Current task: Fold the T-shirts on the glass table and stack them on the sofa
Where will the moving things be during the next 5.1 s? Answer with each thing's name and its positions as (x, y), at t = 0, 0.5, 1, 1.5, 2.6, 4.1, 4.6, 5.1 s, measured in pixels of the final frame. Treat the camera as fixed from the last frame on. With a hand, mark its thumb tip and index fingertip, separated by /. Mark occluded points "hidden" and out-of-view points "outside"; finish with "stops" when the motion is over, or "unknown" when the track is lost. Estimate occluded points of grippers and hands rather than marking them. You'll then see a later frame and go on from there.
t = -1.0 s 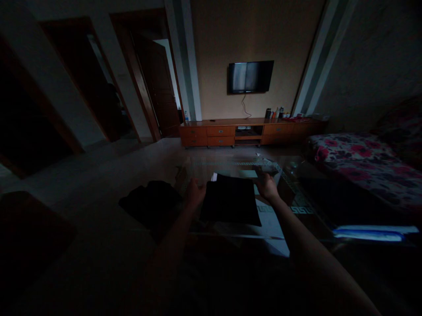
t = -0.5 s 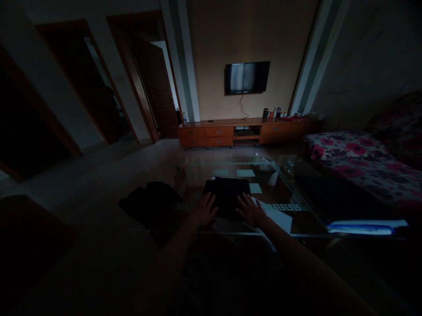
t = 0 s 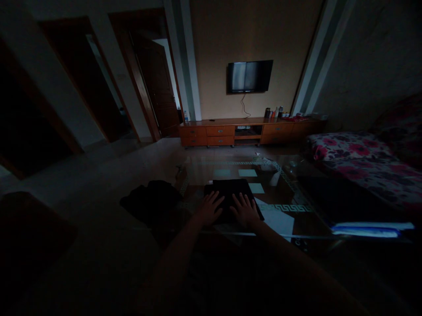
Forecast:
black garment with white tag: (230, 199) (231, 203) (226, 202) (227, 205) (227, 210) (234, 207) (235, 213) (237, 224)
left hand: (222, 210)/(225, 198) (226, 209)/(229, 202) (227, 207)/(227, 199) (224, 212)/(219, 196) (225, 208)/(224, 197) (223, 211)/(221, 198) (216, 203)/(214, 197) (220, 205)/(219, 207)
right hand: (231, 208)/(234, 196) (240, 202)/(247, 194) (229, 205)/(230, 197) (236, 208)/(241, 199) (230, 209)/(232, 198) (241, 203)/(243, 193) (246, 201)/(255, 195) (248, 206)/(247, 204)

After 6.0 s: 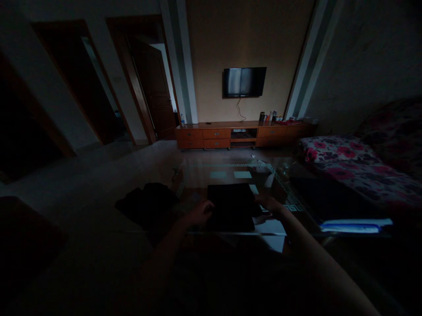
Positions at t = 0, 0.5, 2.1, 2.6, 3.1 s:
black garment with white tag: (232, 207) (232, 209) hidden hidden (339, 194)
left hand: (209, 215)/(213, 209) (215, 221)/(215, 218) (221, 229)/(224, 226) (223, 227)/(225, 225) (200, 202)/(201, 196)
right hand: (253, 204)/(253, 203) (245, 207)/(244, 202) unknown

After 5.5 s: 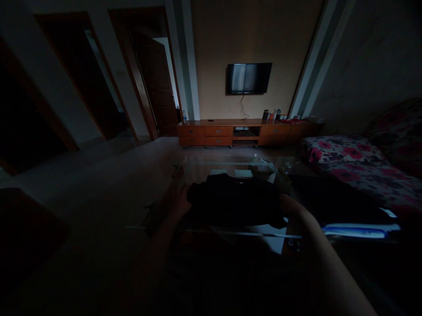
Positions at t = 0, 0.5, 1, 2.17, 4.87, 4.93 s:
black T-shirt with PAWS logo: (234, 201) (234, 214) (234, 214) (230, 226) (224, 204) (224, 206)
left hand: (189, 203)/(188, 185) (205, 204)/(206, 191) (202, 206)/(202, 211) (177, 194)/(175, 185) (61, 129)/(74, 145) (58, 135)/(74, 148)
right hand: (275, 211)/(273, 208) (268, 202)/(270, 199) (290, 182)/(275, 194) (290, 192)/(294, 184) (386, 117)/(410, 121) (394, 120)/(417, 124)

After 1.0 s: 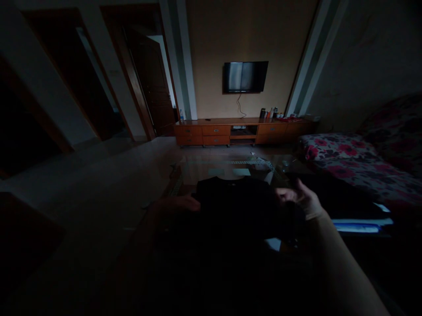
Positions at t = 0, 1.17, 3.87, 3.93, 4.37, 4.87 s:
black T-shirt with PAWS logo: (232, 213) (229, 225) (221, 204) (221, 206) (222, 228) (220, 196)
left hand: (200, 206)/(200, 212) (174, 195)/(172, 186) (47, 130)/(63, 147) (44, 136)/(63, 150) unknown
right hand: (287, 180)/(272, 193) (287, 190)/(291, 183) (380, 114)/(402, 119) (387, 118)/(410, 121) (376, 165)/(377, 151) (258, 145)/(266, 143)

